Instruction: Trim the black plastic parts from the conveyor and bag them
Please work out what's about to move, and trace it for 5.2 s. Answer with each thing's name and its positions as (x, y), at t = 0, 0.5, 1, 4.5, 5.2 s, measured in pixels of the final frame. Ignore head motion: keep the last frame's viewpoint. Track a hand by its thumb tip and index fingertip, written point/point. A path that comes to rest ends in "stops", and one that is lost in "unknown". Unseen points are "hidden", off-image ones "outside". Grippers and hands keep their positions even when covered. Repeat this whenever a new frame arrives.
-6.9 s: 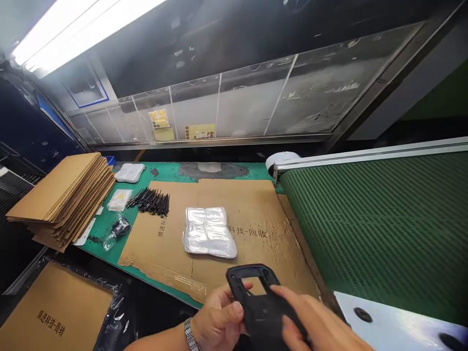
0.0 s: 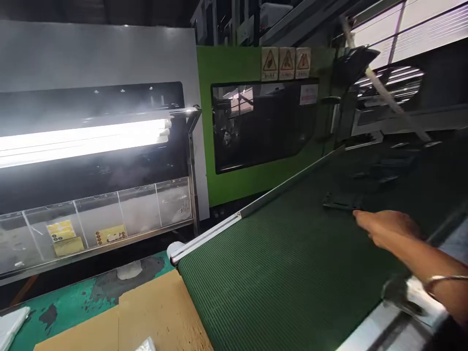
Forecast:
black plastic frame part: (341, 203) (341, 203) outside outside outside
thin black plastic stick: hidden hidden (239, 300) outside outside

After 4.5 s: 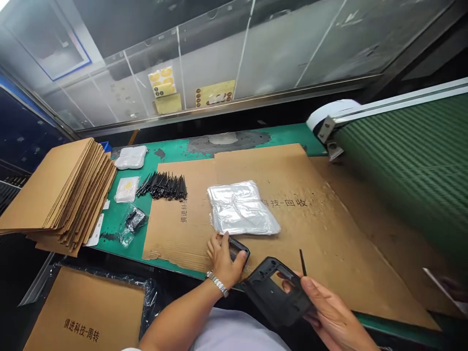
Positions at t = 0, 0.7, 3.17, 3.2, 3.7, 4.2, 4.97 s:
black plastic frame part: (276, 292) (218, 266) (246, 293) (247, 284) (219, 308) (203, 291) (162, 242)
thin black plastic stick: (303, 264) (246, 291) hidden hidden (227, 292) (219, 289) (243, 262)
left hand: (246, 253)/(232, 236) (218, 260)/(219, 260) (207, 271)/(206, 248) (204, 268)/(206, 248) (214, 286)/(215, 272) (202, 276)/(203, 260) (164, 240)/(169, 229)
right hand: (296, 273)/(286, 285) (256, 296)/(254, 300) (257, 300)/(254, 303) (257, 297)/(255, 297) (241, 296)/(248, 315) (234, 294)/(242, 314) (246, 264)/(247, 271)

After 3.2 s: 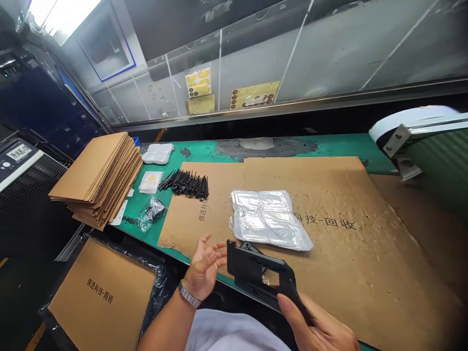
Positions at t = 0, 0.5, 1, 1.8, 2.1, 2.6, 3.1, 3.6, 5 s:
black plastic frame part: (250, 259) (250, 259) (250, 259) (250, 259) (250, 259) (250, 259) (264, 270) (281, 275) (281, 275)
black plastic frame part: (263, 278) (231, 291) (216, 274) (179, 232) (169, 217) (173, 224) stops
thin black plastic stick: hidden (241, 277) (233, 273) (261, 263) (277, 265) (327, 269) (331, 265) stops
left hand: (220, 256)/(223, 243) (228, 274)/(230, 265) (217, 264)/(219, 253) (181, 232)/(187, 223) (181, 232)/(180, 237) (196, 241)/(198, 243) (250, 264)/(249, 259) (243, 247)/(241, 232) (289, 274)/(273, 275)
right hand: (272, 295)/(270, 296) (254, 287)/(260, 306) (248, 284)/(254, 303) (265, 268)/(265, 276) (288, 278)/(288, 291) (323, 282)/(320, 290) (283, 240)/(276, 239) (255, 222)/(254, 226) (282, 277)/(287, 290)

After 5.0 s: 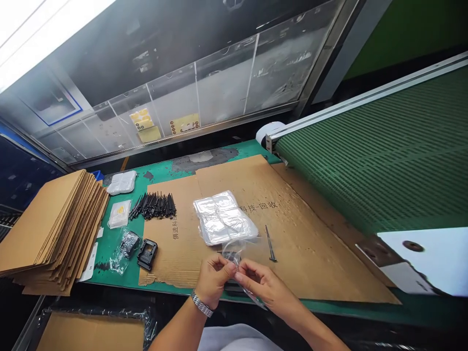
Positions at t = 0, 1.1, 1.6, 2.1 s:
black plastic frame part: (234, 273) (234, 273) (230, 271) (225, 278)
clear plastic bag: (240, 257) (221, 262) (200, 246) (211, 263)
left hand: (237, 266)/(232, 272) (206, 263)/(205, 257) (184, 253)/(187, 248) (201, 271)/(206, 262)
right hand: (234, 271)/(244, 281) (219, 268)/(223, 278) (242, 282)/(245, 284) (231, 284)/(234, 287)

